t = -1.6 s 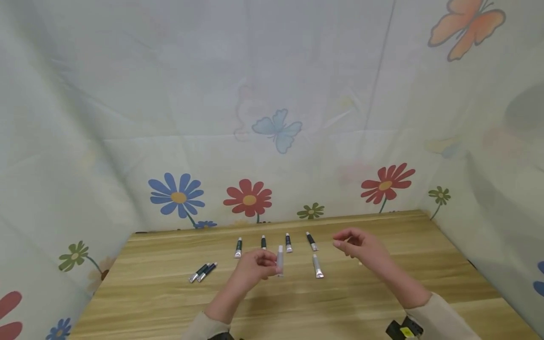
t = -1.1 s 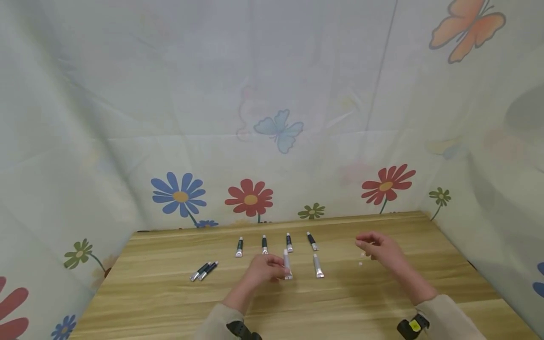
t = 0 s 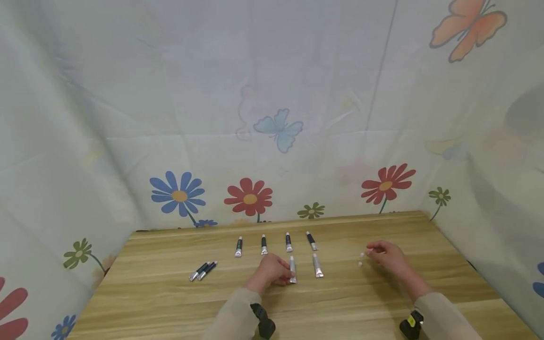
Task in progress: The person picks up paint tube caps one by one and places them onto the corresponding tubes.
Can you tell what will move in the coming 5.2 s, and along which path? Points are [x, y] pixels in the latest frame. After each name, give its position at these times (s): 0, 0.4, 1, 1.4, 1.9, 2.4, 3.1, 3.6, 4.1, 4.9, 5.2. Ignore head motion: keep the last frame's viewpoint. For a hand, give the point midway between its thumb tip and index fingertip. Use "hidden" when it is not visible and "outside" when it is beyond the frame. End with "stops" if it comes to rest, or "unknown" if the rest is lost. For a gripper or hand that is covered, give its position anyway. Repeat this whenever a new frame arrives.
dark green paint tube: [199, 271] [199, 271] [199, 271] [199, 271] [199, 271] [199, 271] [199, 271] [201, 268] [202, 248] [243, 250] [258, 256]
small white tube cap: [362, 254] [362, 254] [362, 255] [362, 255] [365, 244] [362, 239] [353, 239] [353, 241] [349, 239] [327, 248] [314, 250]
left hand: [288, 271] [288, 270] [287, 271] [287, 271] [271, 264] [224, 257] [196, 263] [195, 268] [198, 248] [238, 250] [254, 255]
right hand: [361, 248] [356, 251] [355, 253] [355, 253] [357, 243] [354, 238] [345, 237] [344, 239] [339, 238] [318, 246] [307, 249]

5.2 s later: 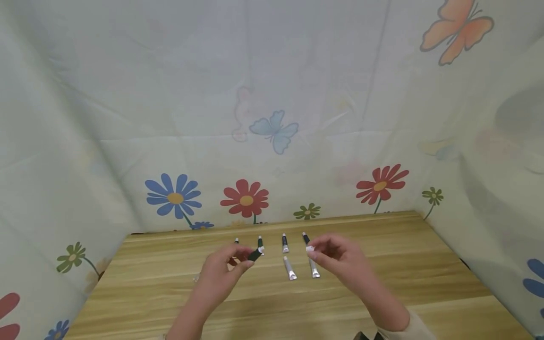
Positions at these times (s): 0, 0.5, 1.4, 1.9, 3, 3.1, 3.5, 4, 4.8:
dark green paint tube: [253, 256] [274, 258] [277, 257] stops
small white tube cap: [309, 249] [294, 250] [288, 252] stops
left hand: [250, 255] [269, 257] [273, 257] stops
right hand: [303, 248] [287, 251] [283, 250] stops

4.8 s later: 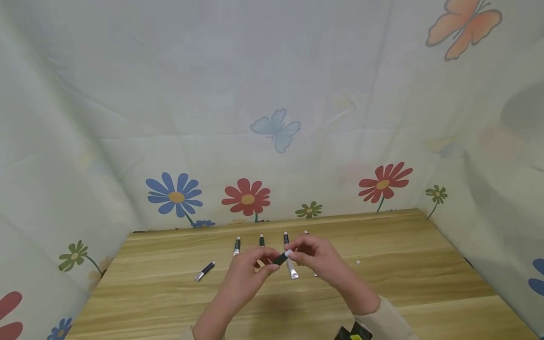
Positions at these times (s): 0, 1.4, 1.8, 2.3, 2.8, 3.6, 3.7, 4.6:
dark green paint tube: [279, 260] [261, 265] stops
small white tube cap: [288, 253] [261, 253] stops
left hand: [275, 259] [257, 265] [258, 268] [259, 269] [258, 270] [258, 269] stops
right hand: [282, 250] [347, 247] [352, 252] [354, 255] [352, 257] [352, 260] [351, 259] [352, 253]

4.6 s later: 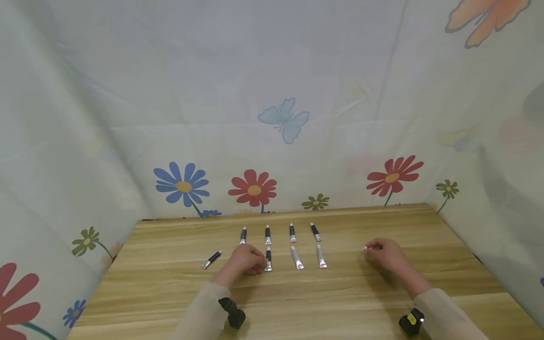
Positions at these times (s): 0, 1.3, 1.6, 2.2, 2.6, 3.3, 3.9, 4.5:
dark navy paint tube: [212, 259] [213, 258] [214, 257] [214, 258] [215, 253] [235, 241] [262, 242] [280, 246]
small white tube cap: [366, 248] [353, 236] [353, 236] [350, 239] [349, 238] [336, 236] [319, 235] [300, 238]
left hand: [261, 258] [209, 253] [208, 255] [210, 259] [212, 254] [232, 243] [258, 245] [277, 248]
right hand: [358, 247] [344, 236] [344, 236] [342, 238] [341, 238] [328, 235] [311, 235] [293, 237]

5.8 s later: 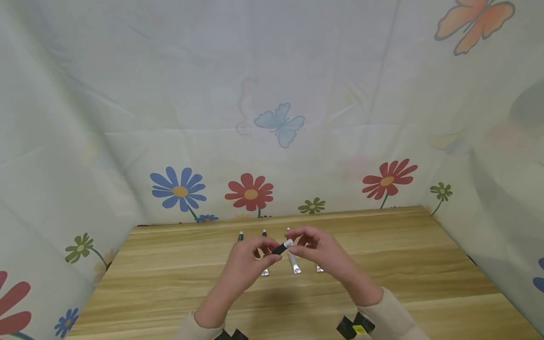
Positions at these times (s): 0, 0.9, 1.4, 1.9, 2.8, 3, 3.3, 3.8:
dark navy paint tube: [279, 249] [278, 251] [279, 252] [281, 252] [268, 248] [254, 248] [241, 252] [236, 262]
small white tube cap: [289, 243] [288, 245] [289, 246] [290, 246] [274, 240] [257, 238] [244, 242] [238, 252]
left hand: [275, 251] [275, 252] [276, 253] [276, 253] [265, 250] [251, 250] [238, 254] [233, 263]
right hand: [281, 242] [281, 242] [282, 245] [283, 247] [288, 239] [299, 239] [313, 242] [325, 248]

